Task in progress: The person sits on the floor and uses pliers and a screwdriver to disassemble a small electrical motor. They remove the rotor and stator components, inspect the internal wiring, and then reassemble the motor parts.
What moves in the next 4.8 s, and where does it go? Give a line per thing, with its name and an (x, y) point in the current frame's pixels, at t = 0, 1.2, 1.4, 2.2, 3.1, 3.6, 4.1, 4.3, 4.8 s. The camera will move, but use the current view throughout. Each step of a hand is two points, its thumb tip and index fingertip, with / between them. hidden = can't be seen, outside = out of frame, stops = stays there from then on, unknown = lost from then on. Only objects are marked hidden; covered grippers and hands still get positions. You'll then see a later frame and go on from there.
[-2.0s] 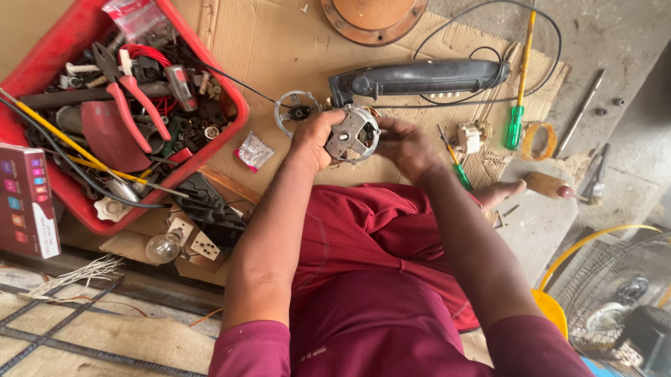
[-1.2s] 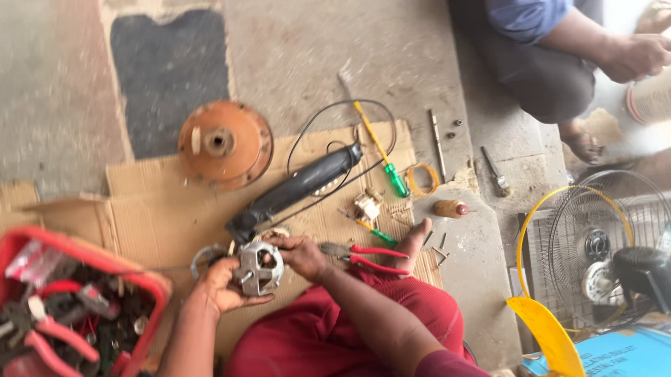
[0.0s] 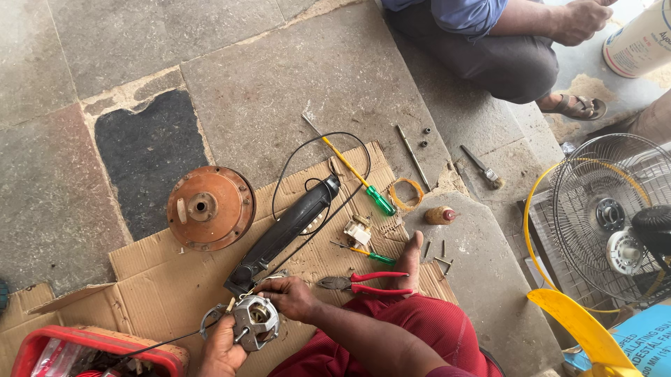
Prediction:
silver motor end housing with bracket: (255, 320) (254, 314) (253, 309) (227, 327) (220, 345) (255, 342) (258, 335) (258, 333) (262, 322)
brass-coloured rotor with steel shaft: (258, 313) (259, 314) (256, 309) (241, 321) (238, 344) (269, 341) (271, 338) (269, 334) (271, 327)
left hand: (241, 311)/(248, 303) (280, 317)/(239, 297) (279, 315)/(238, 295) (245, 322)/(230, 314) (212, 350)/(219, 340) (243, 347)/(255, 332) (241, 341)/(256, 325) (247, 335)/(255, 323) (248, 332)/(261, 315)
right hand: (260, 297)/(254, 292) (263, 296)/(257, 289) (265, 292)/(259, 286) (285, 310)/(269, 285) (284, 297)/(281, 291) (271, 332)/(284, 341) (269, 330)/(277, 335) (274, 340)/(272, 325) (268, 317)/(287, 329)

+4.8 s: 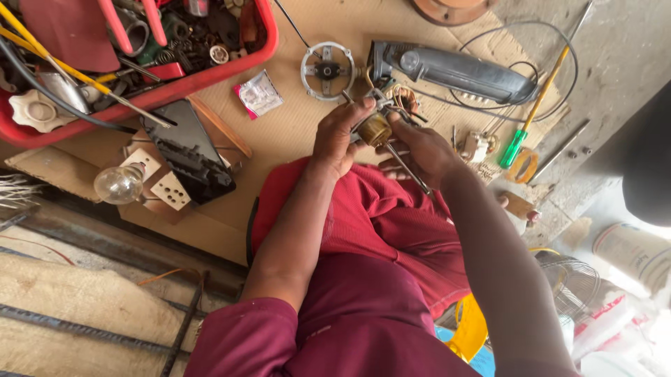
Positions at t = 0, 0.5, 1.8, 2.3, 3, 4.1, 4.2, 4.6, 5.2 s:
silver motor end housing with bracket: (372, 115) (372, 122) (361, 108) (365, 120) (372, 119) (371, 139) (370, 138) (368, 140) (375, 147)
brass-coloured rotor with steel shaft: (374, 130) (375, 134) (402, 159) (386, 152) (377, 135) (378, 150) stops
left hand: (363, 108)/(367, 106) (365, 109)/(371, 108) (343, 89)/(363, 90) (350, 94)/(370, 97) (363, 107)/(370, 107) (380, 122)/(381, 122) (379, 120)/(380, 120) (377, 122)/(380, 122) (374, 123)/(387, 127)
right hand: (393, 123)/(378, 147) (393, 119)/(368, 138) (402, 161)/(391, 162) (384, 149)/(378, 153) (388, 121)/(366, 134) (372, 156)/(370, 146) (371, 156)/(369, 141) (369, 158)/(367, 144) (375, 163)/(374, 152)

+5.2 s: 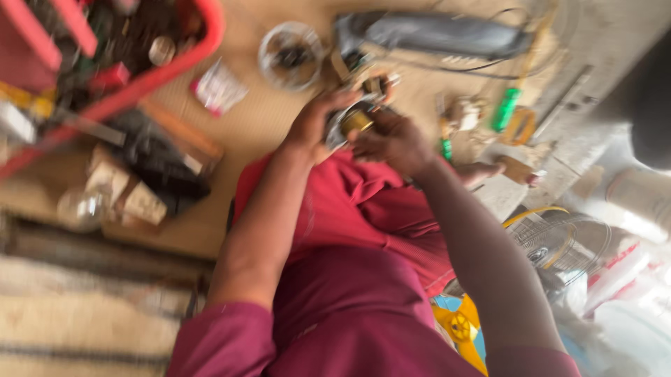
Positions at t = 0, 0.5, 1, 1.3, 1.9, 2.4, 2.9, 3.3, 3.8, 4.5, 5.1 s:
silver motor end housing with bracket: (351, 117) (337, 97) (347, 94) (339, 100) (333, 95) (343, 97) (343, 100) (338, 98) (344, 104) (335, 106) (335, 111)
brass-coloured rotor with steel shaft: (358, 121) (382, 110) (385, 111) (386, 118) (383, 110) (381, 101) (382, 116) (358, 108) (376, 117) (348, 113) (346, 119)
left hand: (346, 92)/(362, 92) (330, 55)/(354, 64) (337, 50)/(362, 56) (327, 63)/(353, 67) (311, 60)/(343, 66) (328, 73)/(348, 70) (326, 71)/(348, 69) (332, 77)/(336, 67) (336, 81)/(347, 74) (322, 88)/(331, 82) (331, 96)/(338, 90)
right hand: (354, 135)/(353, 122) (435, 130)/(413, 145) (429, 114)/(423, 112) (423, 104)/(420, 95) (422, 75)/(411, 57) (442, 48)/(446, 55) (420, 144)/(428, 141) (412, 135)/(404, 156) (421, 155)/(421, 147) (406, 138)/(400, 163) (384, 154)/(395, 127)

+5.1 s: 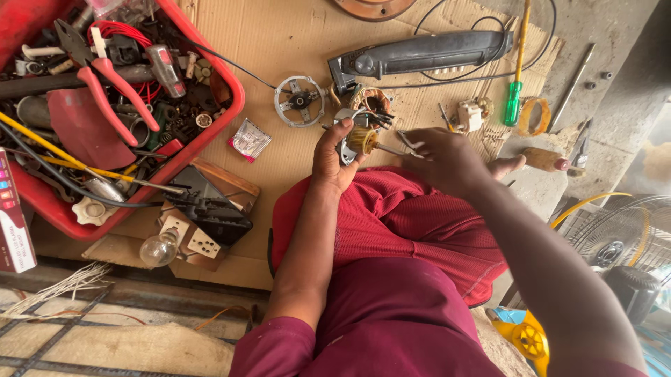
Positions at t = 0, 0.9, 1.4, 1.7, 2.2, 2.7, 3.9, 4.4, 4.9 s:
silver motor end housing with bracket: (352, 136) (356, 138) (355, 140) (358, 146) (355, 108) (361, 100) (365, 127) (374, 135) (387, 125)
brass-coloured rotor with steel shaft: (363, 140) (373, 146) (386, 153) (376, 143) (362, 112) (378, 108) (373, 134) (376, 140) (390, 128)
red-handled combination pliers: (407, 140) (407, 140) (407, 140) (407, 140) (407, 140) (407, 140) (407, 140) (450, 150) (447, 97)
left hand: (344, 124)/(353, 118) (347, 122)/(354, 118) (343, 125)/(356, 122) (351, 128)/(362, 123) (332, 83)/(359, 81) (339, 65)/(359, 64) (348, 115)/(359, 106) (359, 119)/(368, 114) (377, 110)/(386, 107)
right hand: (401, 163)/(408, 138) (368, 160)/(379, 149) (381, 169)/(397, 145) (364, 152)/(376, 135) (391, 95)/(392, 104) (379, 109)/(387, 89) (451, 129)/(451, 119) (441, 162)/(450, 151) (457, 143)/(455, 93)

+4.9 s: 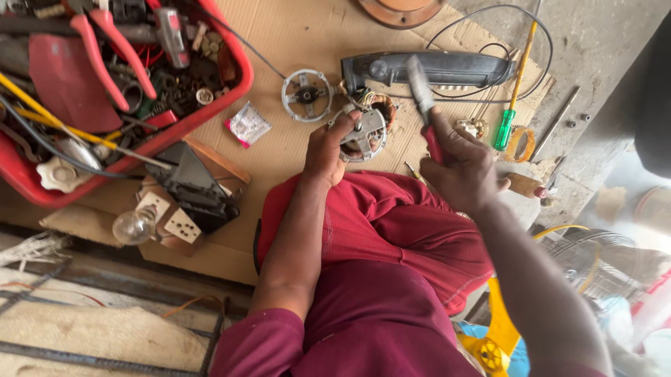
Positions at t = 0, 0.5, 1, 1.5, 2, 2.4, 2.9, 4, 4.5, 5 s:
silver motor end housing with bracket: (360, 134) (363, 131) (362, 136) (361, 127) (372, 121) (367, 116) (342, 131) (349, 109) (348, 103) (352, 107)
brass-coloured rotor with steel shaft: (363, 138) (366, 136) (366, 138) (367, 125) (368, 122) (369, 120) (355, 140) (361, 112) stops
red-handled combination pliers: (428, 117) (405, 127) (399, 136) (401, 161) (377, 154) (428, 163) (398, 180) (465, 165) stops
left hand: (352, 117)/(361, 116) (349, 113)/(363, 111) (344, 109)/(361, 114) (333, 103)/(361, 103) (339, 102)/(358, 129) (328, 93)/(368, 94) (314, 108)/(359, 113) (352, 88)/(358, 86) (353, 87)/(354, 78) (345, 82)/(351, 76)
right hand: (427, 163)/(431, 113) (412, 178)/(412, 131) (409, 178)/(407, 135) (412, 200)/(414, 154) (385, 187)/(393, 151) (430, 192)/(436, 148) (424, 182)/(433, 166) (385, 127)/(379, 125) (437, 122)/(420, 150) (421, 138)/(424, 127)

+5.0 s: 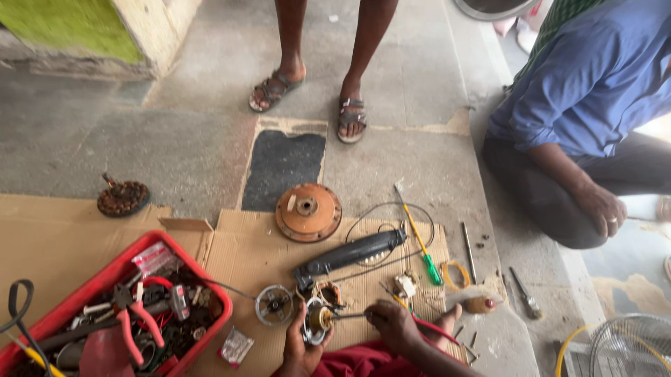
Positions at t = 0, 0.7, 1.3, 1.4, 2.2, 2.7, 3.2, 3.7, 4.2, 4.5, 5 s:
silver motor end housing with bracket: (316, 320) (316, 320) (317, 329) (318, 332) (320, 327) (320, 326) (323, 325) (326, 344) (321, 333) stops
brass-coloured rotor with steel shaft: (322, 317) (324, 317) (324, 326) (325, 329) (326, 333) (325, 333) (328, 334) (336, 350) (328, 337) stops
left hand: (302, 305)/(308, 301) (306, 311)/(311, 299) (306, 319)/(312, 315) (306, 319)/(313, 315) (313, 320)/(317, 321) (311, 314)/(317, 316) (316, 314)/(324, 317) (307, 307)/(312, 304) (309, 321)/(317, 322) stops
right hand: (369, 318)/(369, 310) (392, 348)/(368, 313) (363, 303)/(373, 330) (366, 310)/(378, 337) (323, 346)/(324, 323) (321, 335)/(326, 316) (327, 323)/(330, 344) (332, 333)/(335, 317) (328, 350)/(335, 332) (334, 330)/(338, 346) (349, 320)/(353, 333)

